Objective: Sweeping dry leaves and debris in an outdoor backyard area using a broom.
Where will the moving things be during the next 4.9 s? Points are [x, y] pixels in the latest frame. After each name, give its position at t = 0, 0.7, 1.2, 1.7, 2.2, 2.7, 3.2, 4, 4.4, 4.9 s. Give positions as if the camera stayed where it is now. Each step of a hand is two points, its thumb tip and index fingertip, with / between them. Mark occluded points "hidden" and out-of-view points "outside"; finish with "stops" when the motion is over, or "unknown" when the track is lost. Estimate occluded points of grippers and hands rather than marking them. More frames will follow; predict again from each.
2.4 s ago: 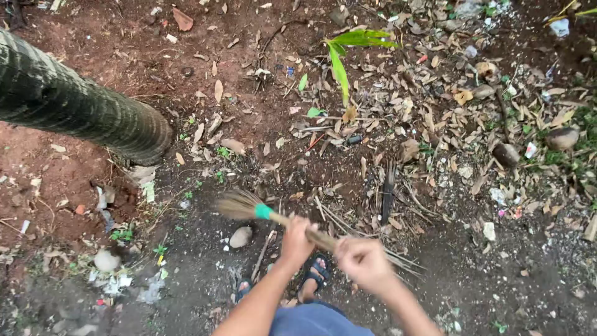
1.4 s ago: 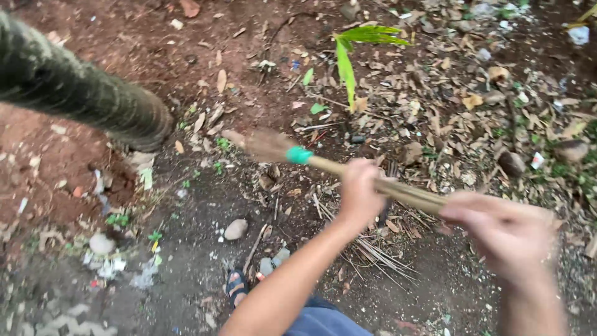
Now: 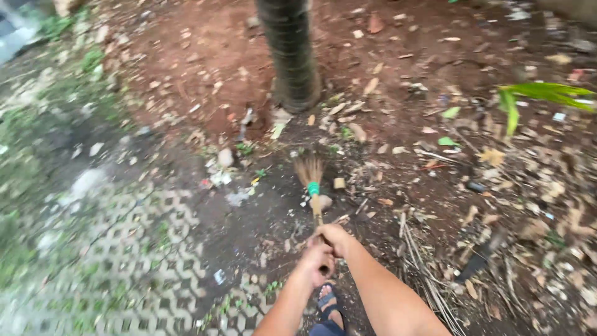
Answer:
stick broom with wooden handle and green band: [315, 205] outside [404, 267] [413, 304] [472, 300] outside [477, 275] [399, 293] [548, 296] outside
left hand: [329, 246]/[330, 249] outside/[568, 333] outside outside outside outside outside outside outside outside
right hand: [313, 233]/[313, 236] [552, 281]/[550, 288] [425, 326]/[424, 327] outside outside outside [475, 298]/[468, 297] [398, 312]/[396, 311] [535, 331]/[525, 321] outside

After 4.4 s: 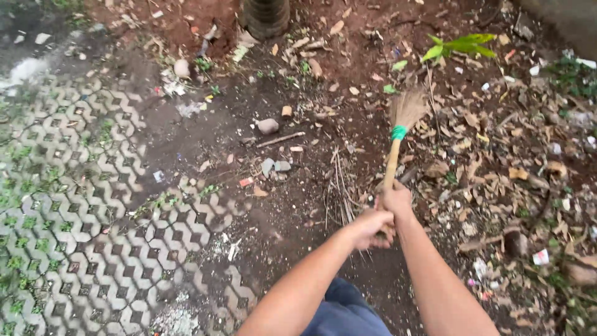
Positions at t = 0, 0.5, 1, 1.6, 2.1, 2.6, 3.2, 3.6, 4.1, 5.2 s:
stick broom with wooden handle and green band: [394, 154] [257, 217] [438, 183] [432, 157] [321, 145] [408, 102] [364, 120] [430, 97] [307, 116] [376, 117]
left hand: [392, 221]/[393, 223] [321, 244]/[327, 246] [461, 243]/[464, 250] [489, 234]/[491, 242] [378, 184]/[381, 188] [387, 176]/[386, 180] [370, 161]/[371, 165] [417, 164]/[416, 168] [337, 156]/[337, 161] [362, 192]/[360, 199]
right hand: [384, 188]/[382, 184] [285, 242]/[278, 229] [432, 214]/[425, 210] [444, 208]/[435, 191] [339, 177]/[331, 168] [380, 148]/[384, 140] [355, 147]/[352, 150] [410, 136]/[411, 132] [311, 148]/[308, 142] [358, 159]/[365, 149]

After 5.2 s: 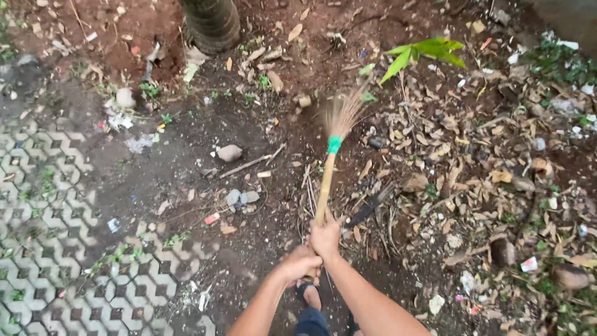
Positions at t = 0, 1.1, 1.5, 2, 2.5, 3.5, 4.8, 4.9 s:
stick broom with wooden handle and green band: [328, 168] [453, 156] [332, 227] [472, 213] [389, 266] [375, 329] [438, 319] [458, 307]
left hand: [317, 265]/[317, 272] [462, 255]/[457, 250] [423, 293]/[428, 301] [493, 295]/[488, 281] outside outside outside outside
right hand: [312, 222]/[320, 206] [442, 211]/[442, 199] [377, 277]/[364, 254] [461, 247]/[455, 235] [432, 333]/[416, 302] outside outside/[440, 335] outside/[457, 329]

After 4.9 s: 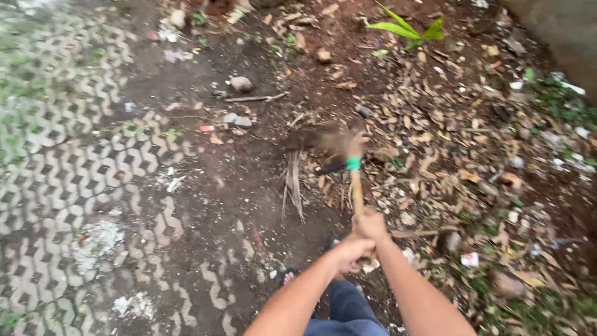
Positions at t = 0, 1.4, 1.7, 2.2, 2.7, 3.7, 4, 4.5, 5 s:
stick broom with wooden handle and green band: [356, 183] [494, 146] [440, 167] [407, 185] [516, 157] [553, 162] [596, 164] outside [495, 239]
left hand: [374, 246]/[377, 251] [539, 251]/[537, 256] [462, 203]/[467, 214] [408, 190]/[407, 193] [519, 181]/[515, 183] [548, 167]/[545, 173] [593, 176]/[589, 181] outside [503, 237]/[497, 229]
right hand: [357, 221]/[354, 215] [500, 207]/[493, 185] [494, 204]/[472, 184] [466, 208]/[449, 210] [569, 214]/[555, 200] outside outside outside [560, 247]/[574, 260]

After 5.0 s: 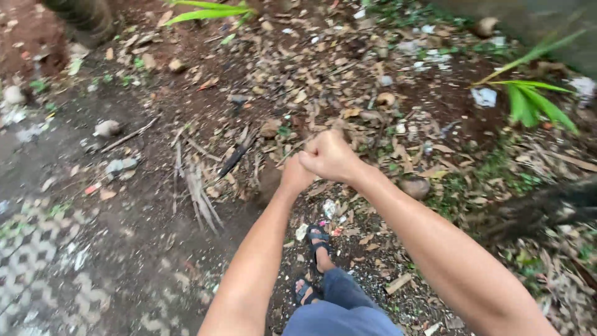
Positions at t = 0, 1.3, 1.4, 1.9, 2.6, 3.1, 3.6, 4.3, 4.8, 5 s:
stick broom with wooden handle and green band: [288, 171] [406, 131] [431, 110] [419, 142] [460, 72] [452, 159] [473, 98] [379, 173] [419, 154] [385, 213]
left hand: [315, 162]/[313, 158] [419, 139]/[413, 142] [434, 117]/[430, 120] [435, 136]/[430, 133] [460, 86]/[456, 83] [437, 171]/[427, 171] [473, 115]/[472, 106] [393, 183]/[386, 182] [466, 166]/[456, 170] [416, 210]/[411, 212]
right hand: [305, 154]/[321, 160] [449, 141]/[458, 149] [465, 134]/[478, 140] [518, 94]/[519, 102] [542, 89]/[550, 97] [477, 131]/[488, 144] [556, 116]/[538, 104] [423, 209]/[426, 217] [538, 187]/[564, 198] [481, 198]/[504, 204]

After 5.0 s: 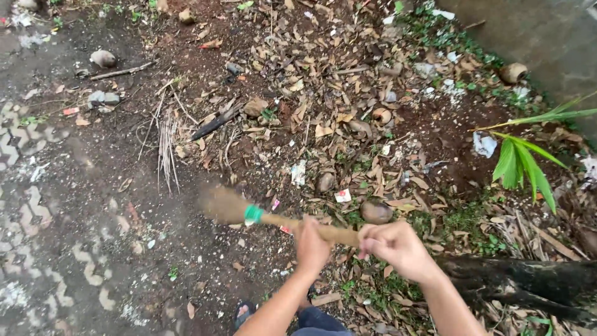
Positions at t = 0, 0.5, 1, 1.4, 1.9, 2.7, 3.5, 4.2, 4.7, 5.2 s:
stick broom with wooden handle and green band: [283, 222] [359, 199] [246, 318] [313, 311] outside outside outside outside outside outside
left hand: [326, 231]/[321, 230] [403, 219]/[391, 219] [299, 314]/[292, 306] [356, 328]/[350, 311] outside outside outside outside [398, 307]/[394, 309] outside
right hand: [370, 239]/[390, 254] [406, 281]/[425, 295] outside outside outside outside outside outside outside outside

